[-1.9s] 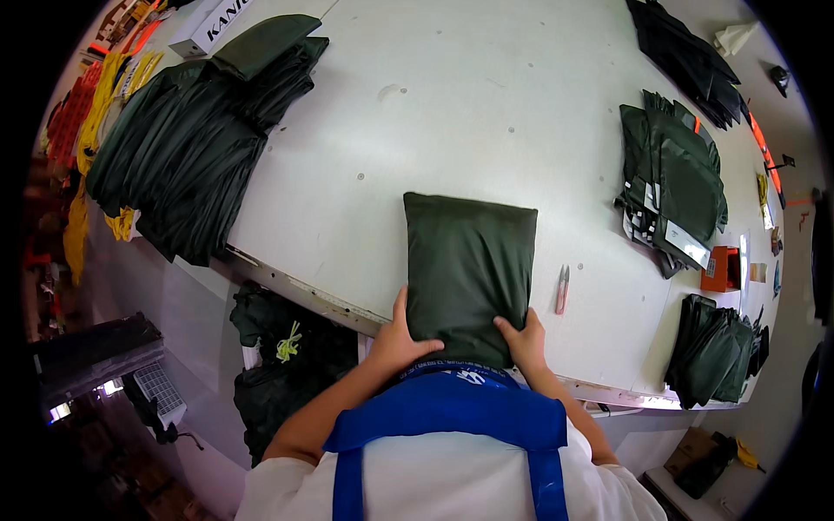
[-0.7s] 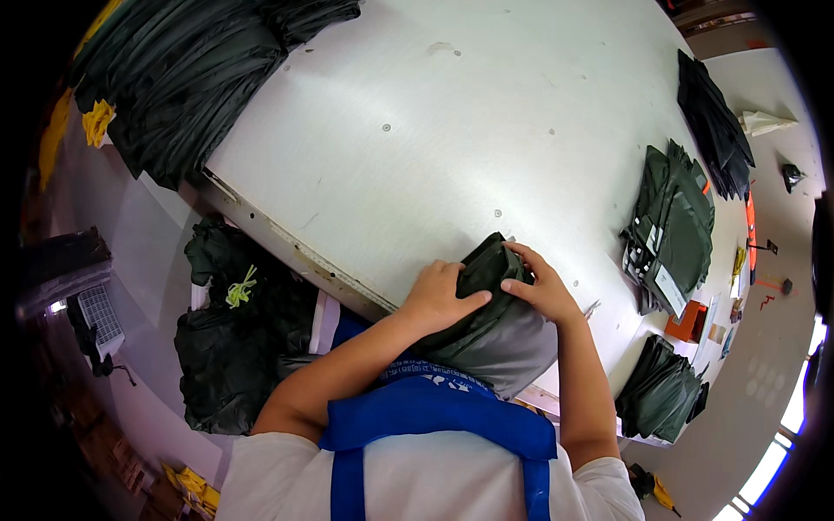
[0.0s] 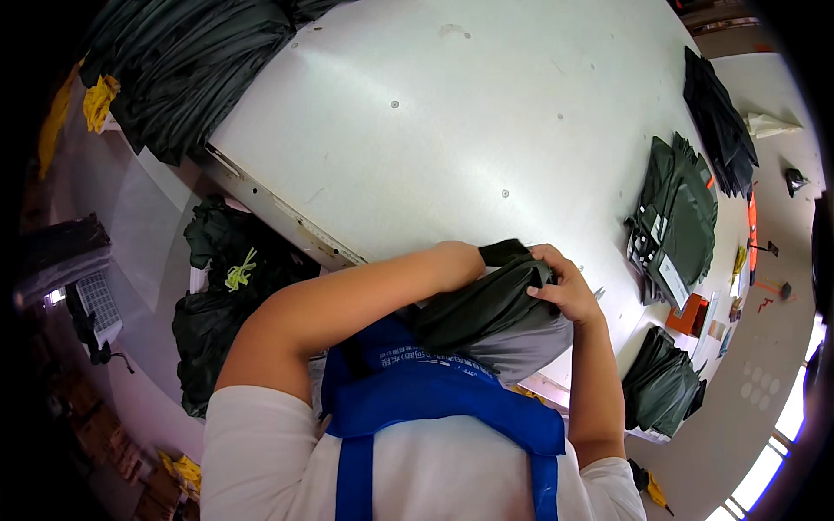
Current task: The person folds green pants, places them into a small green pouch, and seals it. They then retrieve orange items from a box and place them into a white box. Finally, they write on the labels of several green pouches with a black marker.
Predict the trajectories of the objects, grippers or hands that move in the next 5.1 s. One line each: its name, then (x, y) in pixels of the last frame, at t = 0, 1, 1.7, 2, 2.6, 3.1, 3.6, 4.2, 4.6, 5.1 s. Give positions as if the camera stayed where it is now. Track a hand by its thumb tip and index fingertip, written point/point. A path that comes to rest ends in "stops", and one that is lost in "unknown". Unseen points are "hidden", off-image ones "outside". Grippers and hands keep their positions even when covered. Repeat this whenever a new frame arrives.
filled dark green pouch: (495, 319) (505, 305) (517, 278) (521, 276) (520, 264) (527, 257) (529, 256) (530, 260) (528, 252) (524, 249)
left hand: (471, 280)/(471, 279) (500, 240)/(497, 240) (434, 278)/(434, 275) (435, 277)/(432, 264) (446, 258)/(441, 244) (457, 249)/(458, 233) (484, 240)/(479, 232) (485, 243)/(480, 234) (453, 286)/(451, 278) (448, 286)/(441, 282)
right hand: (528, 294)/(525, 264) (502, 251)/(530, 222) (458, 339)/(462, 306) (453, 305)/(452, 289) (450, 266)/(461, 244) (475, 273)/(489, 236) (480, 253)/(495, 216) (465, 301)/(463, 295) (460, 283)/(467, 279) (476, 259)/(484, 256)

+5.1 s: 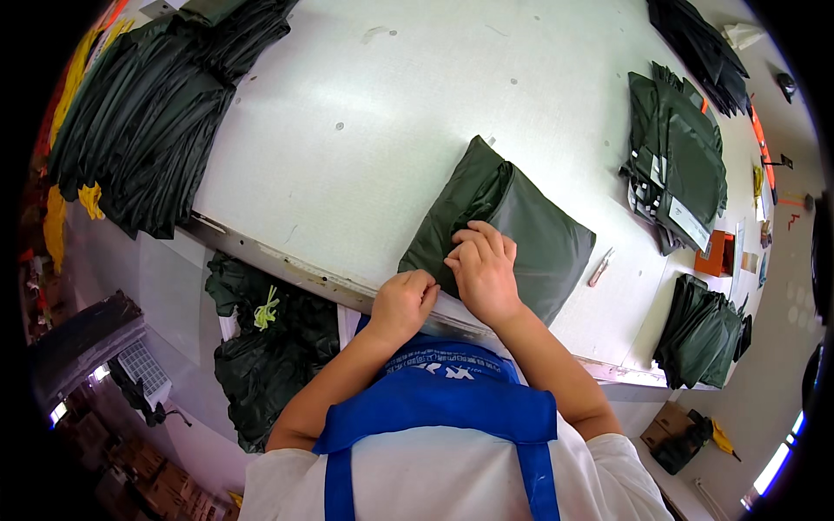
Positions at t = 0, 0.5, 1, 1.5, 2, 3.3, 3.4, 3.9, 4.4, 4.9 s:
filled dark green pouch: (503, 232) (494, 242) (493, 277) (497, 271) (505, 265) (508, 250) (507, 249) (505, 255) (510, 258) (464, 261)
left hand: (436, 287)/(428, 286) (430, 303)/(420, 302) (453, 244)/(450, 234) (456, 258)/(454, 244) (459, 273)/(447, 262) (457, 295)/(452, 293) (457, 295)/(453, 293) (455, 296)/(450, 295) (468, 301)/(473, 271) (461, 285)/(476, 252)
right hand: (454, 256)/(459, 251) (458, 248)/(464, 238) (462, 244)/(485, 214) (460, 304)/(468, 283) (459, 293)/(461, 288) (464, 281)/(467, 275) (466, 269)/(470, 264) (477, 198)/(483, 194) (589, 241)/(608, 235) (671, 268)/(676, 257)

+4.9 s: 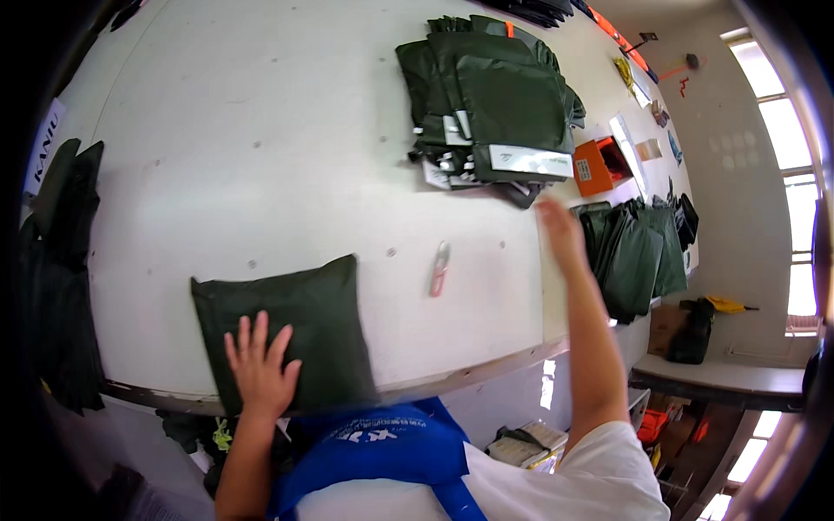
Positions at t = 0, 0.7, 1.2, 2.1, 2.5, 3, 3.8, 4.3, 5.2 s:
orange shoebox: (601, 165) (601, 165) (601, 165) (599, 183) (595, 182) (593, 181) (600, 180) (595, 173) (598, 169)
printed paper sheets: (627, 152) (627, 152) (627, 144) (629, 156) (628, 157) (628, 155) (607, 134) stops
left hand: (296, 362)/(287, 328) (289, 352)/(267, 330) (287, 353)/(265, 330) unknown
right hand: (539, 220)/(541, 204) (586, 167)/(581, 170) (581, 152)/(575, 154) (609, 170)/(611, 171) (612, 164)/(608, 165) (607, 176)/(603, 175) (622, 169)/(616, 165) (585, 185)/(579, 184) (577, 182)/(575, 179)

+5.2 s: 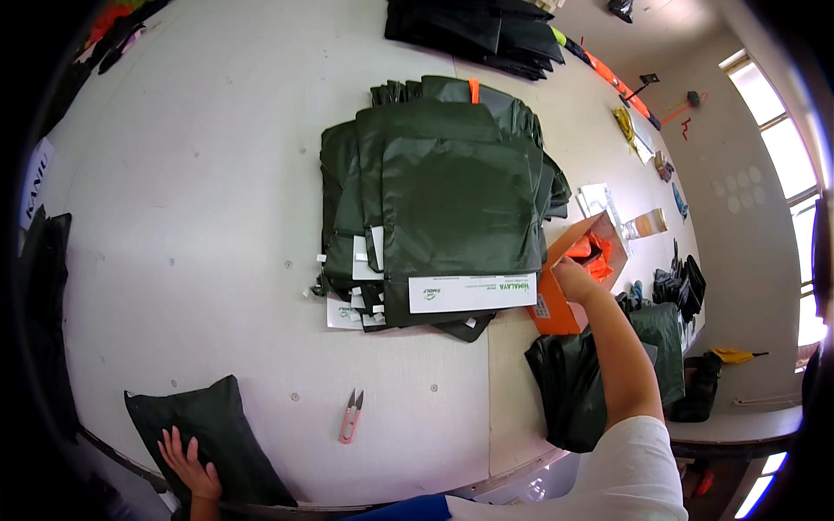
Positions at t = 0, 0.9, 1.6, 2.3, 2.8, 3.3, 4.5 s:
orange shoebox: (576, 274) (579, 271) (579, 271) (576, 271) (559, 280) (548, 272) (577, 254)
phone in purple case: hidden (579, 259) (660, 261) (615, 262) (615, 267) (612, 266) (630, 252)
left hand: (208, 460)/(190, 437) (202, 451)/(184, 428) (357, 404)/(373, 365) (539, 298)/(554, 292) (569, 290)/(567, 286) (568, 252)/(574, 243) (554, 252)/(558, 247)
right hand: (553, 283)/(551, 279) (555, 277)/(580, 265) (652, 279)/(664, 263) (604, 280)/(608, 276) (598, 280)/(602, 277) (594, 279)/(598, 278) (611, 271)/(616, 260)

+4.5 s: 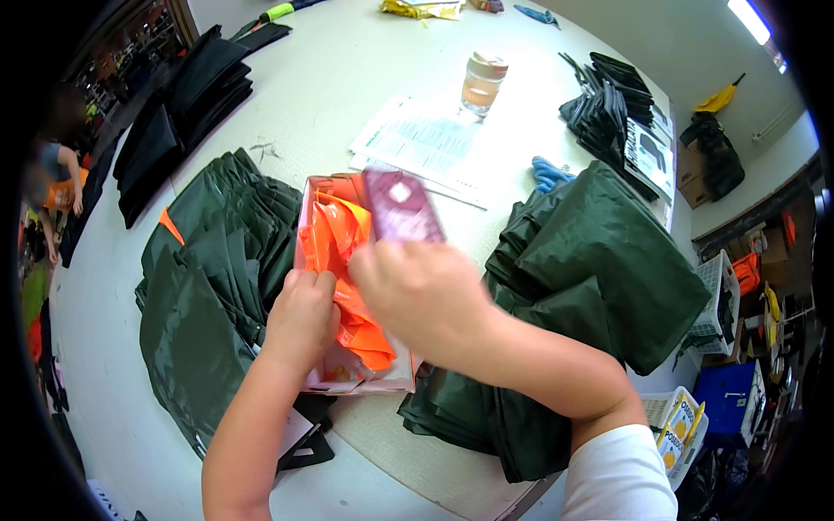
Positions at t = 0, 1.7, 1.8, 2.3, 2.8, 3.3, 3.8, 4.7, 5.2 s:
shiny orange fabric: (341, 267) (339, 245) stops
left hand: (327, 304)/(326, 295) outside outside outside unknown
right hand: (388, 280)/(381, 260) (255, 421)/(235, 408) (236, 456)/(215, 446) outside outside outside outside outside outside

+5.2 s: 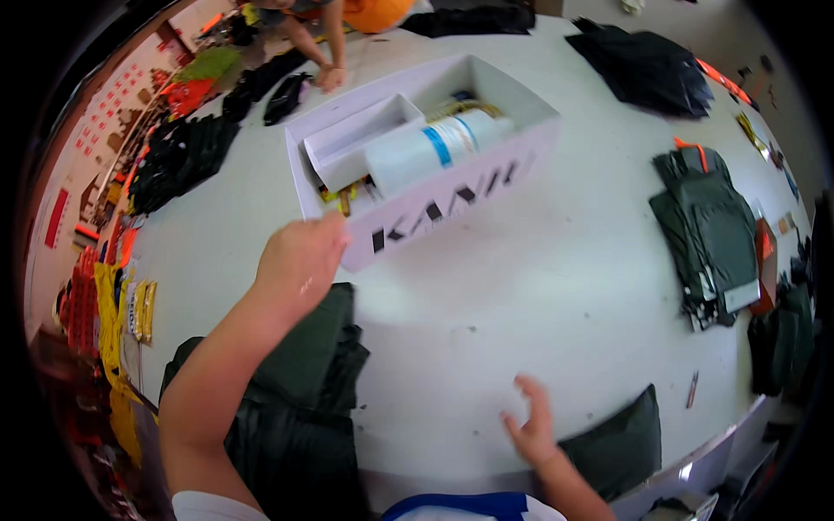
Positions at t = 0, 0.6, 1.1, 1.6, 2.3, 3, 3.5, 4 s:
white KANIU box: (417, 156) (558, 323) stops
small white cardboard tray: (362, 141) (362, 141) (362, 141) (507, 246) (433, 268) (433, 294) (424, 286) (424, 286)
large white plastic bottle: (437, 147) (437, 147) (437, 147) (437, 147) (437, 147) (572, 322) (645, 267) (647, 280)
white paper cards: hidden hidden (581, 318) (581, 318) (581, 318) (581, 318) (580, 299) (570, 281)
yellow and white measuring tape: hidden (573, 296) (573, 296) (573, 296) (573, 296) (573, 296) (580, 287) (589, 285)
left hand: (345, 240)/(330, 236) (474, 385)/(483, 382) (518, 376)/(520, 353) (490, 313)/(488, 307) (431, 335)/(427, 324) (441, 316)/(446, 279) (565, 329)/(585, 296) (545, 288)/(547, 273)
right hand: (505, 416)/(519, 383) (619, 315)/(618, 295) (666, 292)/(669, 277) (626, 328)/(624, 308) (628, 334)/(628, 299) (603, 377)/(591, 333) (684, 305)/(681, 243) (681, 331)/(687, 266)

